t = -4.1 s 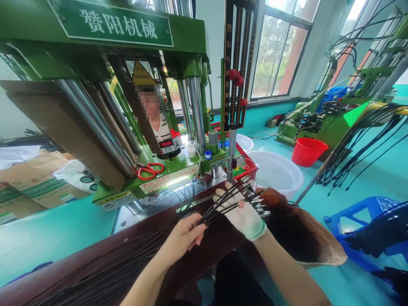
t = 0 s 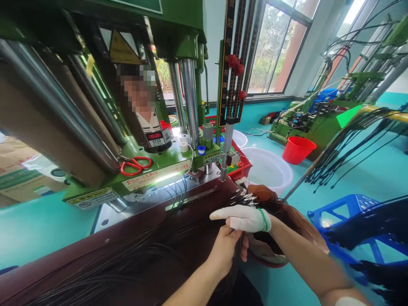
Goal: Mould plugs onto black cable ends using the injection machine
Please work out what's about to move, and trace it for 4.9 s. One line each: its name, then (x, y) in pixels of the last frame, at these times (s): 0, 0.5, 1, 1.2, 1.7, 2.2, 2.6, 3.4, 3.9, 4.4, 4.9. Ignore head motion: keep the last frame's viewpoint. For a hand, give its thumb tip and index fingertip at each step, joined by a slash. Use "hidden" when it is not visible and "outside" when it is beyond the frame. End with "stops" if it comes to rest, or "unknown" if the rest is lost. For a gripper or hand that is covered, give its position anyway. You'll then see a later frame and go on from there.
bunch of black cables: (238, 238) (200, 234) (212, 232) (214, 231) (214, 232) (213, 228) (212, 228) (211, 232) (211, 233) (210, 236) (212, 238)
metal jig bar: (190, 200) (186, 201) (213, 211) (216, 209) stops
left hand: (245, 224)/(246, 234) (204, 222)/(205, 229) (222, 227)/(217, 233) (226, 227)/(219, 234) (223, 227)/(219, 238) (223, 222)/(219, 233) (222, 224)/(218, 235) (213, 215)/(213, 223) (216, 216)/(215, 226) (199, 211)/(202, 212) (209, 211)/(209, 222)
right hand: (238, 202)/(231, 202) (211, 195)/(205, 192) (227, 216)/(221, 219) (229, 215)/(220, 212) (226, 218)/(219, 210) (228, 216)/(220, 209) (228, 217)/(219, 210) (228, 218)/(221, 209) stops

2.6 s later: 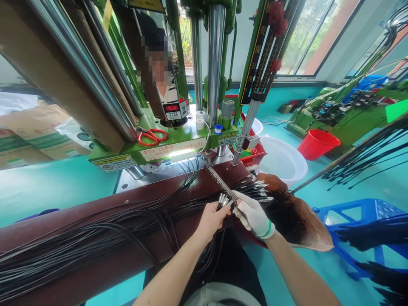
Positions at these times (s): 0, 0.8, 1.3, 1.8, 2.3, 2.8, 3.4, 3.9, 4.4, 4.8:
bunch of black cables: (222, 207) (221, 210) (221, 211) (220, 214) (222, 216) (222, 217) (219, 216) (219, 217) stops
left hand: (233, 205)/(228, 214) (224, 195)/(223, 203) (228, 196)/(225, 205) (211, 189)/(214, 190) (221, 191)/(220, 201) (221, 191)/(220, 201) (209, 186)/(207, 193) (216, 192)/(212, 199) (211, 186)/(212, 197) (212, 185)/(210, 201)

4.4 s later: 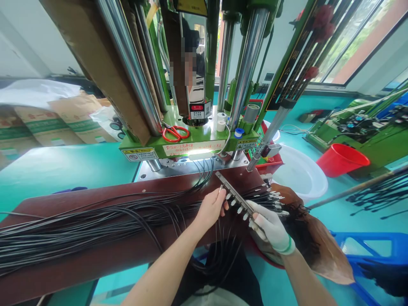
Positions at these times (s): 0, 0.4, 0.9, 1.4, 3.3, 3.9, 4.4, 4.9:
bunch of black cables: (229, 225) (230, 226) (228, 229) (225, 219) (224, 201) stops
metal jig bar: (238, 198) (238, 199) (234, 200) (223, 190) (217, 183) stops
bunch of black cables: (204, 175) (204, 175) (204, 175) (204, 175) (204, 175) (203, 164) (201, 162) (208, 176)
left hand: (226, 190)/(226, 202) (228, 190)/(223, 206) (223, 201)/(217, 210) (184, 206)/(186, 210) (193, 176)/(192, 174) (200, 159)/(200, 157) (201, 153)/(200, 150) (213, 168)/(214, 173)
right hand: (255, 212)/(245, 201) (255, 213)/(244, 202) (252, 215)/(241, 205) (241, 189)/(237, 192) (287, 188)/(292, 172) unknown

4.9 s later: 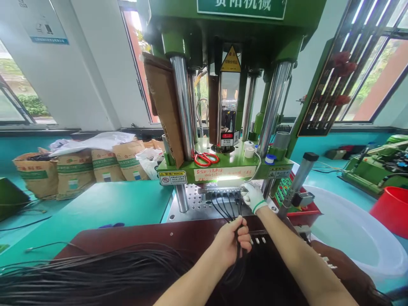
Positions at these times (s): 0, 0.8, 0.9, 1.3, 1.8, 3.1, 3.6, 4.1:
bunch of black cables: (265, 259) (265, 259) (265, 259) (265, 259) (254, 271) (234, 208) stops
metal jig bar: (256, 233) (256, 233) (256, 233) (256, 233) (240, 235) hidden hidden hidden
bunch of black cables: (236, 225) (107, 206) (110, 199) (126, 210) (139, 209) stops
metal jig bar: (222, 192) (232, 212) (231, 214) (235, 216) (239, 213) stops
left hand: (241, 215)/(243, 222) (101, 190)/(101, 198) (104, 190)/(105, 194) (135, 200)/(131, 203) (195, 232)/(197, 238) (234, 196)/(234, 199) (230, 191)/(229, 197) (212, 194)/(212, 190)
right hand: (241, 182)/(240, 186) (256, 204)/(253, 201) (259, 215)/(255, 209) (265, 223)/(257, 217) (269, 235)/(258, 230) unknown

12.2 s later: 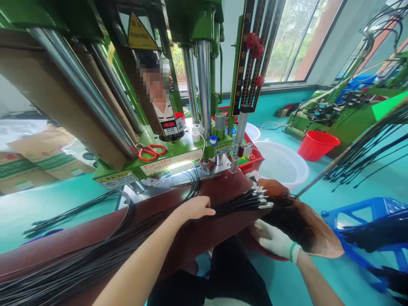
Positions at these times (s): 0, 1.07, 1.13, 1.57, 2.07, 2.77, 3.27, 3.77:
bunch of black cables: (229, 205) (223, 190) (223, 189) (228, 187) (233, 189) (249, 220) (246, 216) (247, 234)
left hand: (213, 212)/(210, 209) (215, 197)/(211, 208) (215, 196)/(211, 208) (213, 194)/(217, 196) (220, 198)/(218, 205) (218, 207)/(214, 209) (212, 204)/(211, 210) (226, 275)/(228, 282)

